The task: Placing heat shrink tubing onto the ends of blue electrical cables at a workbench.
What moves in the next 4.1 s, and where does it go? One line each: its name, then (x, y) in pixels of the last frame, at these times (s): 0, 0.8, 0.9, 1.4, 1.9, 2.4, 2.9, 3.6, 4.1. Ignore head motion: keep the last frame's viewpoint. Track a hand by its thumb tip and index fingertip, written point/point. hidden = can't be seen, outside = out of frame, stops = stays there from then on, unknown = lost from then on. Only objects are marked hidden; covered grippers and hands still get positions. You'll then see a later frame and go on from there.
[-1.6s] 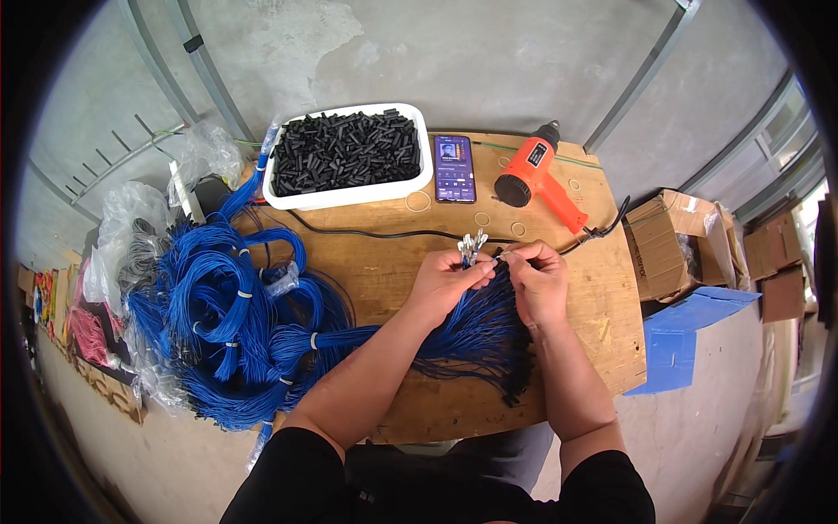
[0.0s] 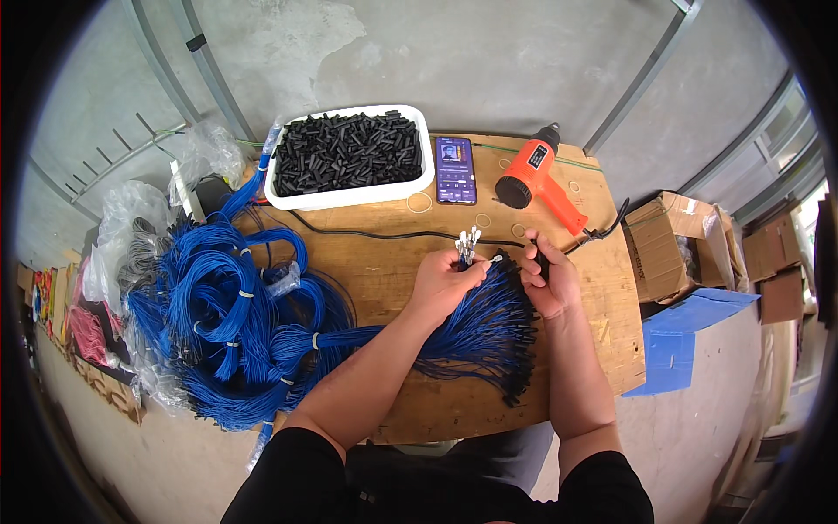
right hand: (541, 239)/(530, 232) (511, 257)/(507, 247) (511, 259)/(508, 248) (509, 260)/(507, 246) (511, 261)/(507, 249) (508, 261)/(505, 252) (528, 244)/(514, 247) (517, 252)/(508, 257) (517, 254)/(509, 257)

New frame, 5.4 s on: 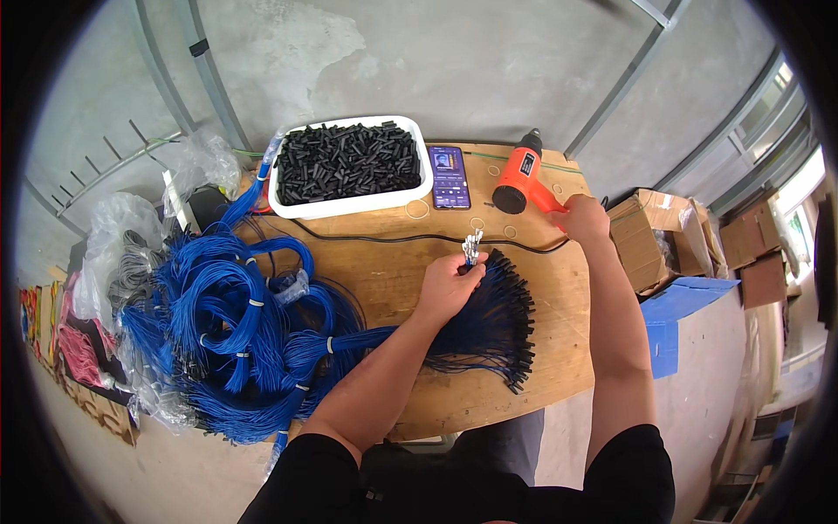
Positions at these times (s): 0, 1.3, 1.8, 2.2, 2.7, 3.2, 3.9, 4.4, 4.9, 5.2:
right hand: (555, 215)/(570, 209) (498, 199)/(490, 178) (484, 214)/(469, 188) (481, 219)/(468, 190) (485, 205)/(480, 192) (476, 201)/(469, 194) (472, 208)/(453, 189) (476, 200)/(463, 186) (497, 230)/(491, 235) (499, 249)/(497, 254)

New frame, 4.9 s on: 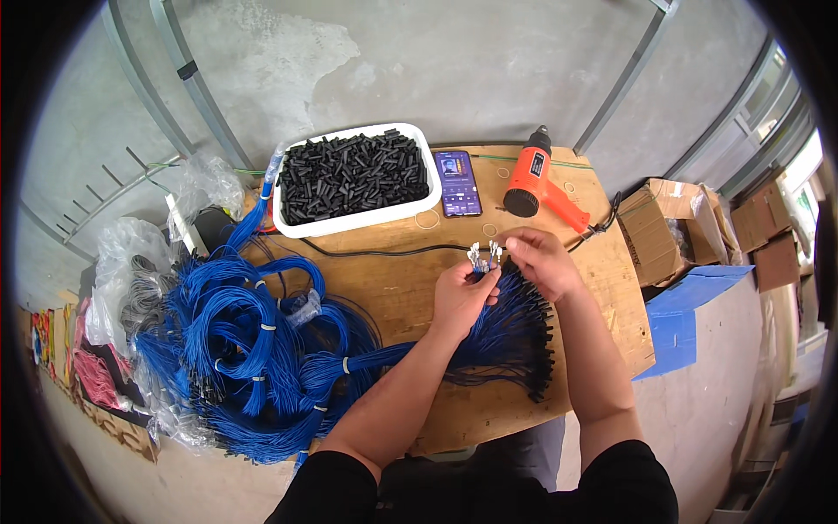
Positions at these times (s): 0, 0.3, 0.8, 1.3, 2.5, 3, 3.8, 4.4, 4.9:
right hand: (510, 238)/(504, 243) (513, 257)/(511, 262) (514, 264)/(512, 264) (546, 249)/(542, 240) (562, 231)/(553, 237) (553, 235)/(545, 232) (524, 253)/(520, 246) (517, 263)/(512, 256) (519, 262)/(514, 251)

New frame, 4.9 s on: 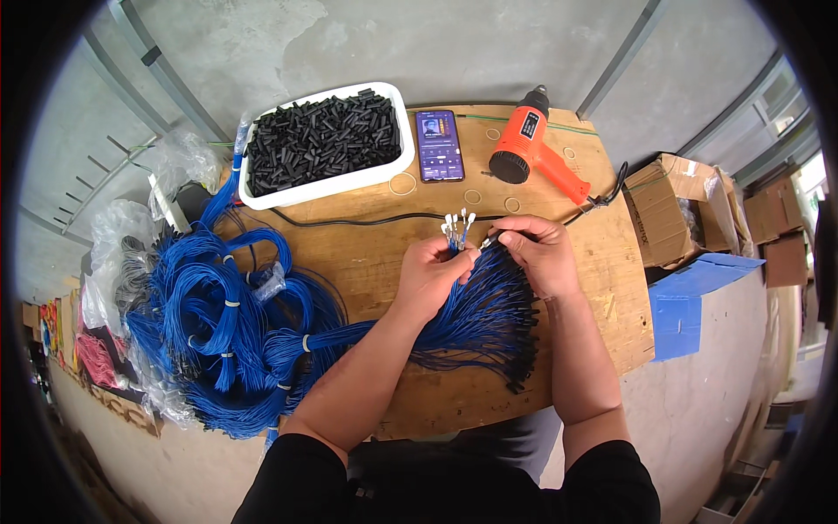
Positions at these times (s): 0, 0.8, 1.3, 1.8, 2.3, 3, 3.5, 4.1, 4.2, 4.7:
right hand: (502, 235)/(497, 222) (504, 235)/(499, 227) (504, 235)/(502, 229) (520, 223)/(509, 230) (509, 231)/(500, 237) (517, 225)/(514, 222) (511, 229)/(498, 218) (504, 235)/(501, 239) (502, 237)/(500, 241) (538, 215)/(532, 206)

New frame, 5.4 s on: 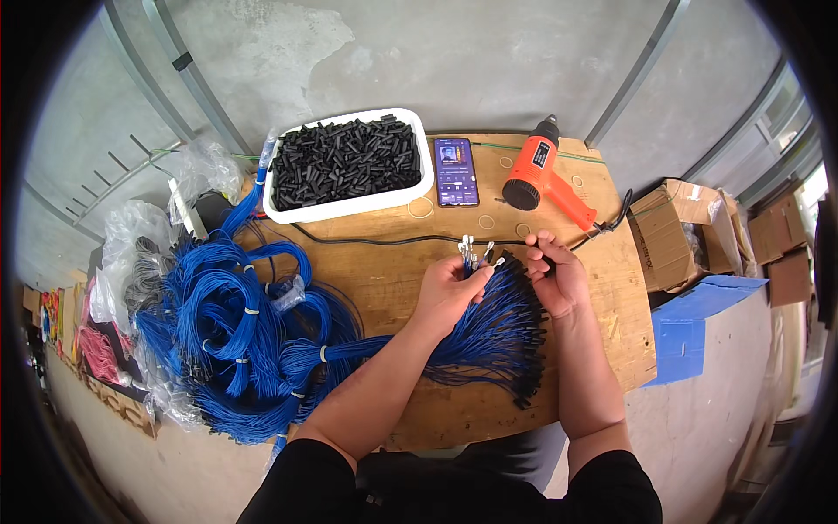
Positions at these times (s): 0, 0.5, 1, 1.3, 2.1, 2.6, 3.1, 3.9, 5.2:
bunch of blue cables with metal terminals: (471, 265) (469, 264) (466, 263) (462, 263) (465, 265) (467, 265) (466, 266) (468, 266) (487, 277)
right hand: (543, 241)/(543, 233) (547, 237)/(543, 228) (522, 251)/(514, 244) (512, 258)/(509, 248) (513, 259)/(509, 246) (511, 260)/(506, 252) (523, 249)/(516, 250) (519, 254)/(513, 260) (515, 257)/(511, 252)

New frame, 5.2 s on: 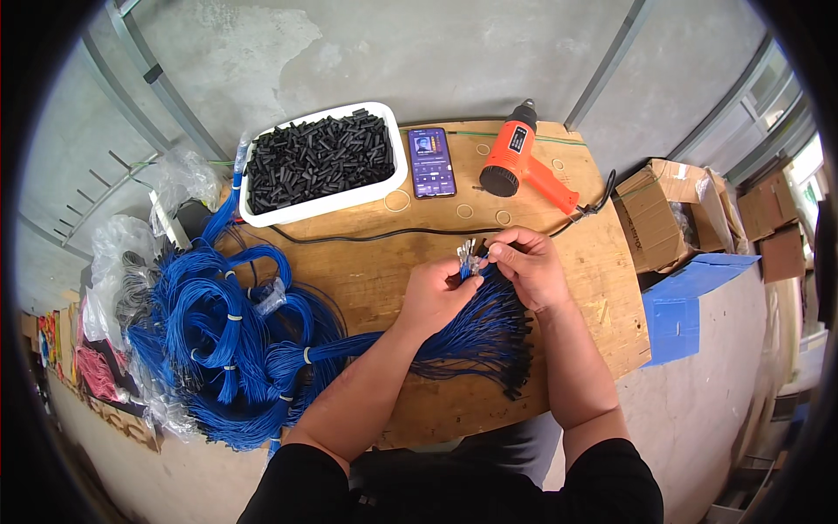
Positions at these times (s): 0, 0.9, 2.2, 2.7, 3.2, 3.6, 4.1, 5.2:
bunch of blue cables with metal terminals: (467, 267) (446, 266) (443, 249) (448, 245) (448, 245) (448, 246) stops
left hand: (477, 282)/(481, 267) (461, 268)/(468, 265) (464, 255)/(465, 256) stops
right hand: (494, 246)/(490, 240) (498, 246)/(499, 246) (494, 203)/(484, 192) (463, 191)/(447, 170) (476, 190)/(462, 170) (472, 192)/(454, 171) (473, 190)/(458, 172) (531, 232)/(528, 218)

